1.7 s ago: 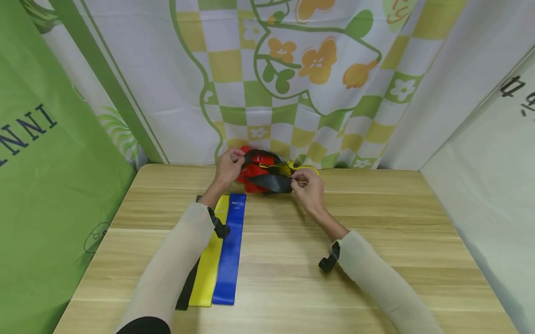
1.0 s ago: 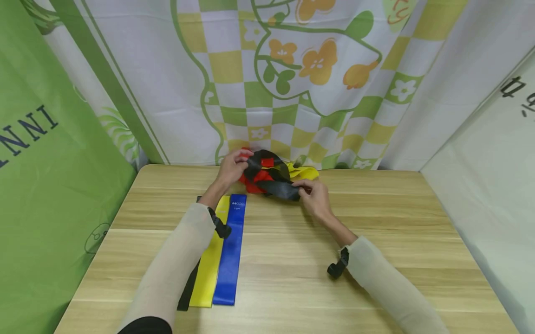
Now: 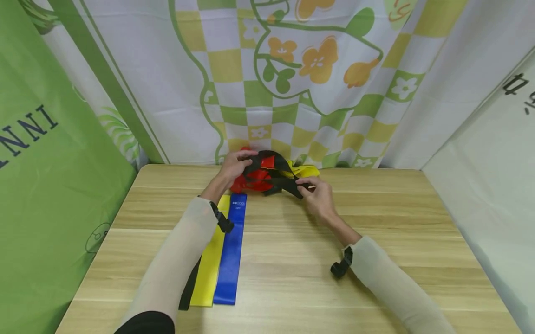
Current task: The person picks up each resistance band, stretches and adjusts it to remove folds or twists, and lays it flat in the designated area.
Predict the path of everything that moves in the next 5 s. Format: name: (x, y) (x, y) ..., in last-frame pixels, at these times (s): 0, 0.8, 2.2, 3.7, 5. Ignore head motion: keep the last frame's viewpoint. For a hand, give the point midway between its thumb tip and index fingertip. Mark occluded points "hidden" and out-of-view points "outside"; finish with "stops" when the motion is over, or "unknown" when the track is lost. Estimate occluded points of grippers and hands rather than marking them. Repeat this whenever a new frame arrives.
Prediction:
black resistance band: (278, 169) (281, 160) (283, 160) (269, 192) (259, 242)
left hand: (259, 157) (262, 148) (250, 141) (253, 145) (263, 194)
right hand: (300, 185) (308, 174) (322, 172) (293, 228) (268, 279)

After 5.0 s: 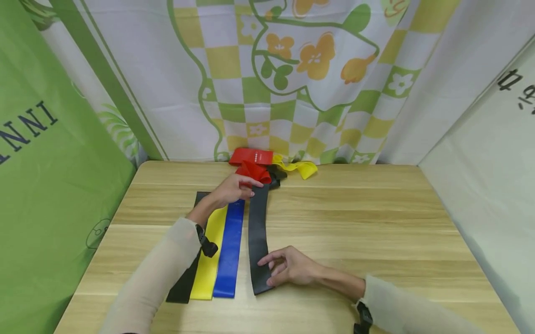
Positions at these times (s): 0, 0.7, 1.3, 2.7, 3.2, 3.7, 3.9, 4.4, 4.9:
left hand: (261, 190) (258, 195) (258, 198) (235, 180) (237, 180) (239, 178) stops
right hand: (267, 274) (260, 278) (257, 281) (269, 203) (268, 179) (260, 172) (258, 171) (260, 170) (266, 168)

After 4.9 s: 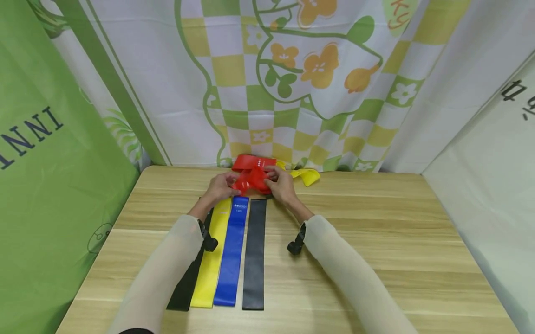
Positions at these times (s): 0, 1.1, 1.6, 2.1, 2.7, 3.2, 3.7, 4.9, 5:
red resistance band: (252, 181) (259, 180) (260, 178) (266, 179) (274, 191) (281, 199) (286, 216) (279, 250) (279, 250)
left hand: (244, 185) (238, 180) (232, 183) (236, 192) (253, 216) (267, 229) (283, 251) (281, 288) (281, 290)
right hand: (268, 174) (288, 162) (294, 162) (298, 158) (303, 159) (303, 160) (296, 172) (282, 203) (282, 204)

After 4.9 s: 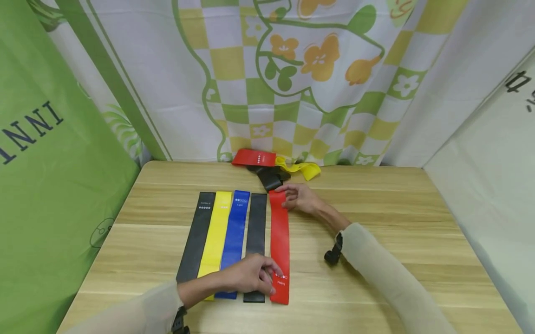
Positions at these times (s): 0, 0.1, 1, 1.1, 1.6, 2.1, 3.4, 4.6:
left hand: (282, 282) (281, 284) (282, 287) (281, 284) (276, 233) (251, 177) (252, 156) (255, 161)
right hand: (283, 198) (282, 199) (284, 198) (285, 197) (288, 184) (284, 170) (274, 162) (278, 153)

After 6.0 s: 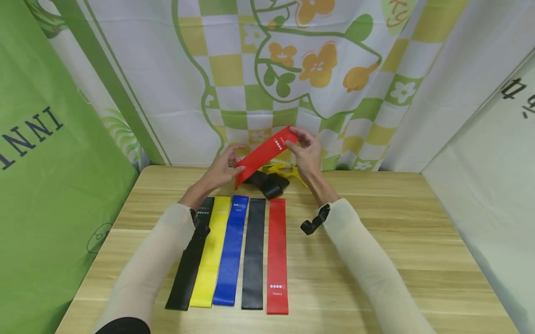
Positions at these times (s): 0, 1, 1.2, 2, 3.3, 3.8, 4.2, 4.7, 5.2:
red resistance band: (264, 154) (276, 173) (280, 180) (297, 214) (299, 248) (300, 252) stops
left hand: (249, 158) (264, 197) (270, 207) (297, 242) (304, 280) (304, 285) (303, 284) (297, 260) (269, 201)
right hand: (290, 136) (304, 135) (304, 138) (304, 166) (300, 201) (299, 205) (299, 205) (299, 197) (290, 182)

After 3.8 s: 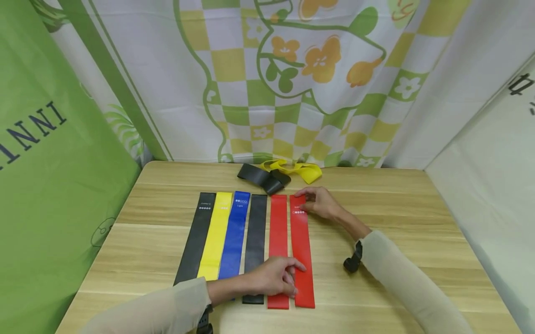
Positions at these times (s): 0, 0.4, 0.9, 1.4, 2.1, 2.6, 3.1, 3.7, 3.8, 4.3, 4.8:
left hand: (306, 282) (305, 281) (298, 257) (271, 198) (259, 180) (262, 179) (267, 178) (266, 175) (265, 175) (262, 174) (256, 175)
right hand: (301, 202) (301, 202) (301, 194) (292, 179) (280, 172) (279, 173) (278, 174) (280, 169) (281, 168) (286, 161) (296, 150)

